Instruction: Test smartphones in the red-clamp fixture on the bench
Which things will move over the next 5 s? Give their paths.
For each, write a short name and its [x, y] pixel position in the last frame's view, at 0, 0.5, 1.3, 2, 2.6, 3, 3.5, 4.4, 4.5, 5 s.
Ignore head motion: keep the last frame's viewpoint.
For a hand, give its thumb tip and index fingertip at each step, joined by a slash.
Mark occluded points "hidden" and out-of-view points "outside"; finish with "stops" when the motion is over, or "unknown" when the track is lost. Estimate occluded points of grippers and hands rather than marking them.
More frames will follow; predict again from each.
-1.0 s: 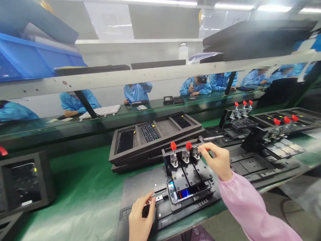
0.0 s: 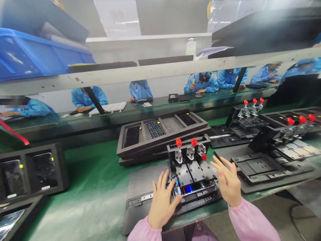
smartphone with yellow tag: [192, 187] [192, 187] [192, 187] [192, 187] [192, 187] [192, 186] [190, 186] [144, 200] stops
red-handled toggle clamp: [204, 157] [204, 157] [204, 157] [203, 156] [204, 156] [206, 140] stops
left hand: [179, 194]/[177, 178] [169, 195]/[164, 178] [165, 192]/[165, 179] [166, 192]/[167, 182] [166, 193]/[167, 183] [172, 199]/[174, 184] [162, 192]/[167, 181] [128, 213]/[129, 196] [129, 214]/[129, 197] [126, 194]/[129, 184]
right hand: [219, 173]/[212, 164] [224, 177]/[218, 170] [210, 164]/[210, 155] [206, 162]/[206, 154] [203, 159]/[204, 152] [214, 156]/[211, 150] [222, 172]/[221, 167] [155, 189]/[149, 185] [147, 185]/[143, 179] [135, 186]/[140, 185]

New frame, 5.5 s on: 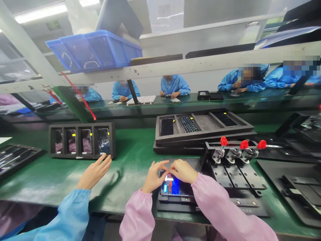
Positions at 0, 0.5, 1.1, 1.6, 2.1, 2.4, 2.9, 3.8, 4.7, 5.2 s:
smartphone with yellow tag: [177, 186] [178, 185] [179, 185] [176, 185] [175, 185] [176, 184] [195, 182] [200, 185] [197, 186] [195, 185]
left hand: [167, 172]/[170, 162] [168, 171]/[169, 164] [168, 172]/[169, 165] [163, 176]/[163, 164] [166, 183]/[165, 168] [161, 177]/[160, 167] [175, 185]/[174, 176] [177, 186]/[180, 176] [197, 199]/[194, 178] [197, 200]/[192, 180]
right hand: [171, 169]/[172, 174] [191, 174]/[187, 170] [195, 177]/[195, 181] [177, 175]/[174, 172] [178, 176]/[173, 175] [186, 177]/[181, 177] [189, 192]/[182, 186] [208, 192]/[206, 187] [212, 191]/[212, 185] [213, 190]/[214, 185]

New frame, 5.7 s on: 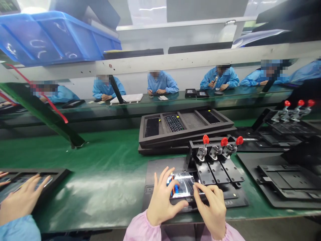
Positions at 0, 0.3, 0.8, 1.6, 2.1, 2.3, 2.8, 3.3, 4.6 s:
red-handled toggle clamp: [206, 140] [206, 140] [206, 140] [206, 140] [206, 140] [206, 140] [206, 140] [203, 140] [203, 160]
left hand: [186, 201]/[180, 186] [187, 199]/[180, 177] [174, 200]/[169, 181] [174, 200]/[168, 180] [172, 200]/[169, 190] [183, 204]/[184, 204] [178, 191]/[179, 194] [174, 185]/[174, 188] [178, 185]/[177, 187]
right hand: [197, 190]/[197, 185] [197, 191]/[197, 186] [197, 191]/[197, 186] [197, 191]/[197, 186] [195, 194]/[195, 188] [189, 202]/[189, 196] [197, 203]/[197, 194] [201, 139]/[202, 141] [204, 176]/[204, 163]

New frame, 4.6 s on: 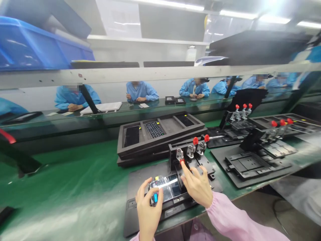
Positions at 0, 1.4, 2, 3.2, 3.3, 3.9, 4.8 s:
left hand: [161, 190]/[160, 193] [161, 211]/[156, 194] [157, 204]/[153, 188] [130, 196]/[126, 185] [129, 196]/[126, 186] stops
right hand: [183, 175]/[182, 163] [177, 188]/[175, 182] [178, 187]/[177, 182] [179, 191]/[177, 192] [178, 193]/[175, 194] [169, 204]/[167, 204] [179, 197]/[178, 195]

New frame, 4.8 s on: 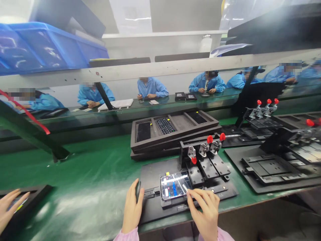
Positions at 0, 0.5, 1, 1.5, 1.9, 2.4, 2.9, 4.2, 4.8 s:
red-handled toggle clamp: [194, 160] [194, 160] [194, 160] [194, 160] [194, 160] [198, 158] [195, 140] stops
left hand: [141, 189]/[138, 180] [142, 189]/[138, 180] [144, 198]/[142, 191] [196, 215]/[190, 195] [187, 200]/[186, 191] [178, 191]/[176, 183] [181, 189]/[176, 184] [159, 197]/[154, 187] [168, 197]/[162, 187]
right hand: [191, 194]/[189, 192] [191, 195]/[190, 192] [190, 195]/[192, 193] [190, 201]/[192, 197] [198, 192]/[196, 187] [195, 156]/[190, 147] [190, 195]/[188, 188] [191, 191]/[190, 188] [192, 191]/[191, 188]

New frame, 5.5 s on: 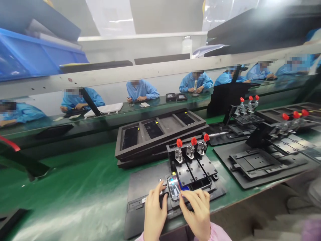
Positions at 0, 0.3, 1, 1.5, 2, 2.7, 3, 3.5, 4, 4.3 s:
smartphone with yellow tag: [185, 187] [182, 187] [179, 189] [177, 189] stops
red-handled toggle clamp: [194, 141] [194, 141] [194, 141] [194, 141] [192, 147] [193, 159] stops
left hand: [163, 194]/[162, 182] [159, 194]/[159, 182] [161, 200]/[157, 188] [174, 205]/[175, 198] [168, 195]/[156, 184] [167, 198]/[167, 199] [169, 200]/[168, 201] [170, 196]/[172, 195] [167, 194]/[171, 192] [167, 194]/[170, 193]
right hand: [184, 195]/[182, 194] [184, 196]/[180, 195] [181, 199]/[179, 199] [187, 206]/[187, 199] [191, 150]/[188, 149] [196, 175]/[193, 160] [198, 175]/[193, 161] [179, 205]/[175, 196] [203, 213]/[200, 211] [212, 211]/[211, 209]

